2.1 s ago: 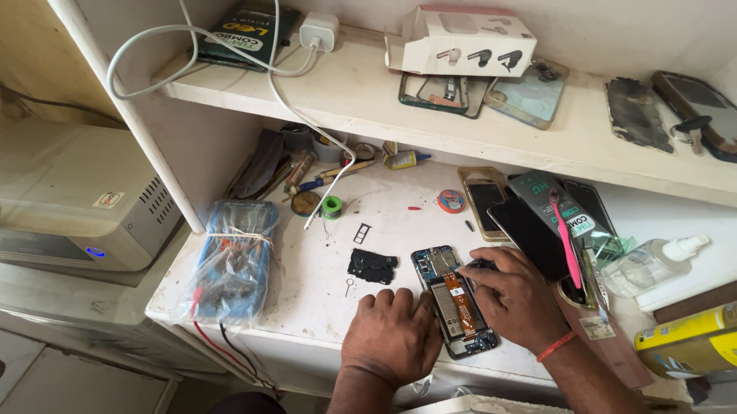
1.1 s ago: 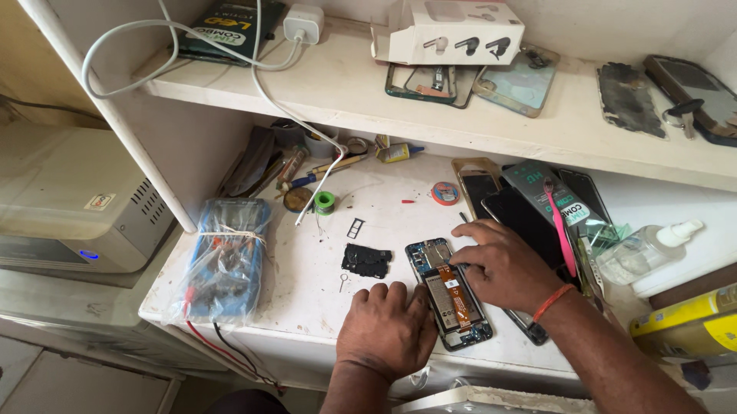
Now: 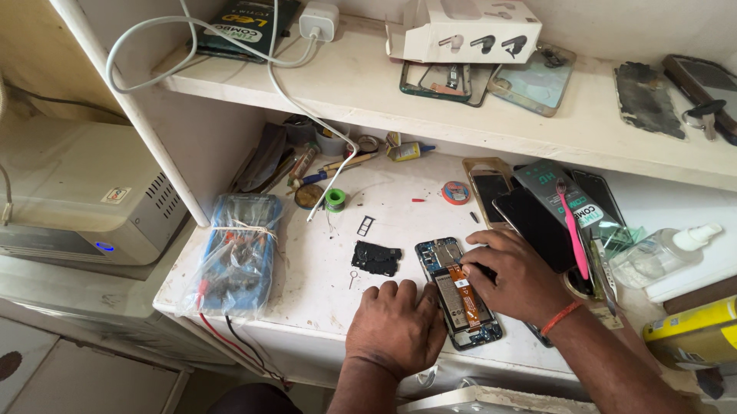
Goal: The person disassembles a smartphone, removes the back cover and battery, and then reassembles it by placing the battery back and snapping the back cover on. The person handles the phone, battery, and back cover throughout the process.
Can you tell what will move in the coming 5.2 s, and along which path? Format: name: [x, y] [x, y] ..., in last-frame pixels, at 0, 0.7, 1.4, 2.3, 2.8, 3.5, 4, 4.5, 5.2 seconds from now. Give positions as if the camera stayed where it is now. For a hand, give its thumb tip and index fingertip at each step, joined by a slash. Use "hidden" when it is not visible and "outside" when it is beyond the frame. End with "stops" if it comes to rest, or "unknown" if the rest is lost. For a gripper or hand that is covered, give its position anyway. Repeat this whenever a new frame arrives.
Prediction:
right hand: [468, 271]/[467, 263] [467, 272]/[467, 262] [469, 273]/[465, 260] [475, 275]/[468, 258] [478, 284]/[466, 264] [480, 287]/[467, 263] [480, 283]/[467, 261] [481, 284]/[466, 262] [462, 272]/[468, 280]

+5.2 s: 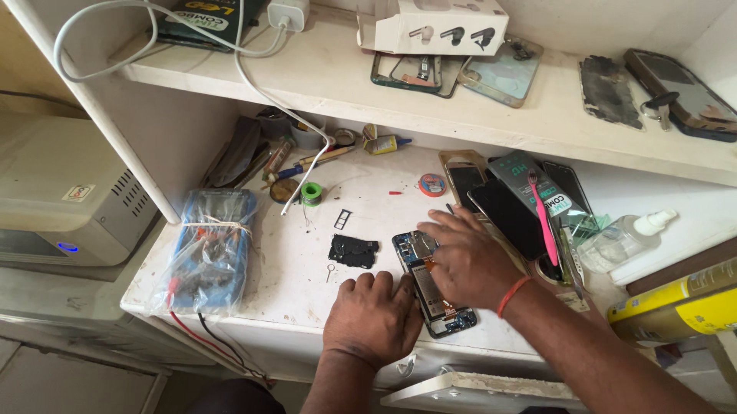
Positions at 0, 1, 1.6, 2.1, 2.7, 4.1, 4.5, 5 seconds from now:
right hand: [439, 263]/[446, 271] [452, 275]/[443, 252] [448, 276]/[440, 253] [457, 276]/[445, 249] [447, 265]/[438, 258] [448, 256]/[446, 255] [441, 259]/[441, 252] [445, 274]/[439, 266]

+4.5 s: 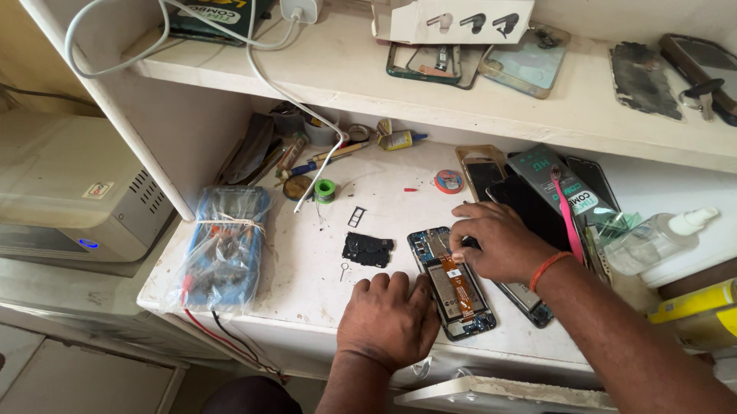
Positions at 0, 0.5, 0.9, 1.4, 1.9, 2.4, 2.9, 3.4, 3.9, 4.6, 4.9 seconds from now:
right hand: [458, 258]/[458, 251] [462, 273]/[455, 265] [466, 263]/[453, 258] [467, 274]/[449, 253] [462, 267]/[452, 261] [451, 250]/[450, 260] [459, 289]/[448, 265] [455, 294]/[448, 267] [463, 299]/[462, 271] [451, 284]/[452, 260] [454, 280]/[454, 256]

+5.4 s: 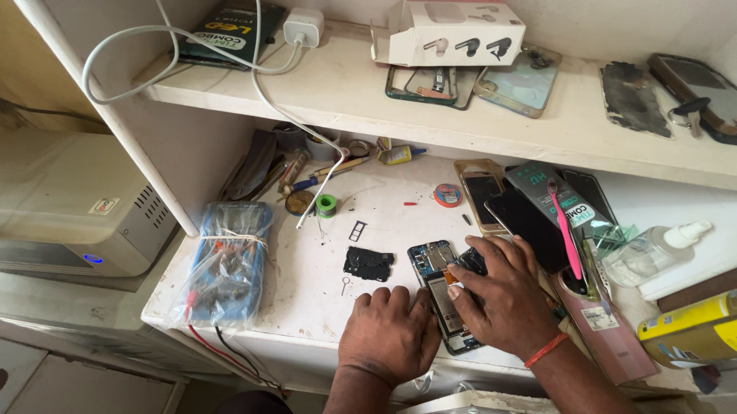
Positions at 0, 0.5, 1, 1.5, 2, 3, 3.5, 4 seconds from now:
right hand: [455, 291]/[452, 269] [465, 279]/[452, 270] [451, 266]/[464, 273] [464, 269]/[453, 273] [460, 266]/[461, 277] [468, 271]/[449, 273] [449, 276]/[445, 278] [453, 265]/[453, 277]

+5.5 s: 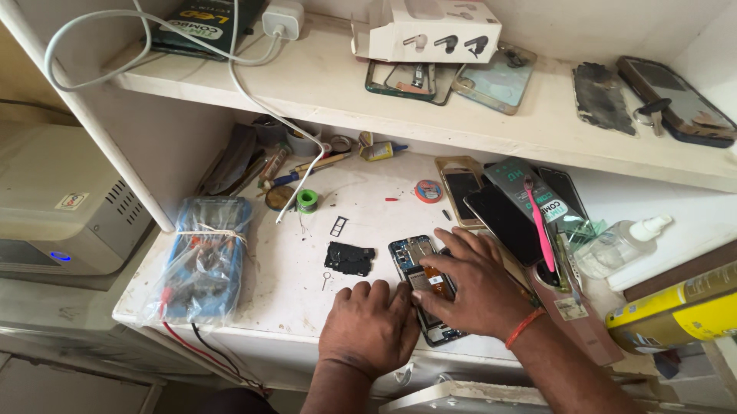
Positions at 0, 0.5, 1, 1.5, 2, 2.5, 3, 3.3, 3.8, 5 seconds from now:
right hand: [423, 301]/[424, 263] [430, 300]/[437, 256] [414, 276]/[429, 266] [431, 261]/[433, 264] [426, 260]/[432, 241] [436, 259]/[450, 274] [430, 233]/[415, 238] [425, 234]/[416, 242] [404, 242]/[421, 243] [418, 248]/[431, 239]

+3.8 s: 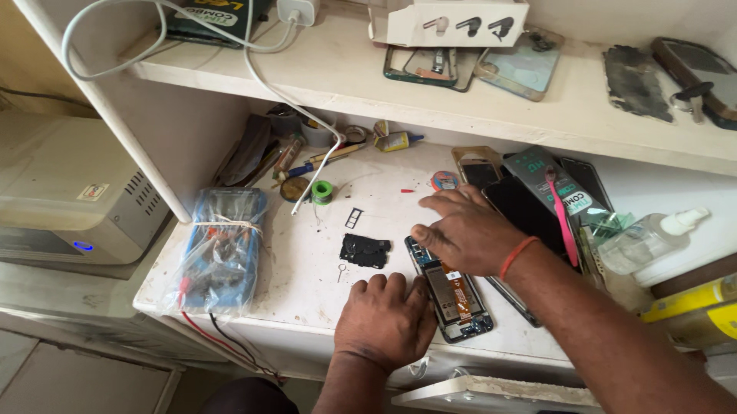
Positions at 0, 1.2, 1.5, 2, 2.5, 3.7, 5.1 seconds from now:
opened blue smartphone with orange flex cable: [448, 286] [445, 286] [445, 285] [443, 285] [443, 285] [434, 281] [435, 280]
left hand: [429, 310]/[420, 283] [424, 308]/[416, 284] [423, 309]/[415, 283] [423, 310]/[416, 281] [426, 308]/[410, 294] [422, 310]/[402, 308] [424, 309]/[405, 308]
right hand: [420, 235]/[437, 235] [434, 240]/[447, 232] [442, 264]/[448, 272] [439, 281]/[442, 260] [442, 334]/[465, 286] [480, 311]/[475, 298] [466, 307]/[474, 308]

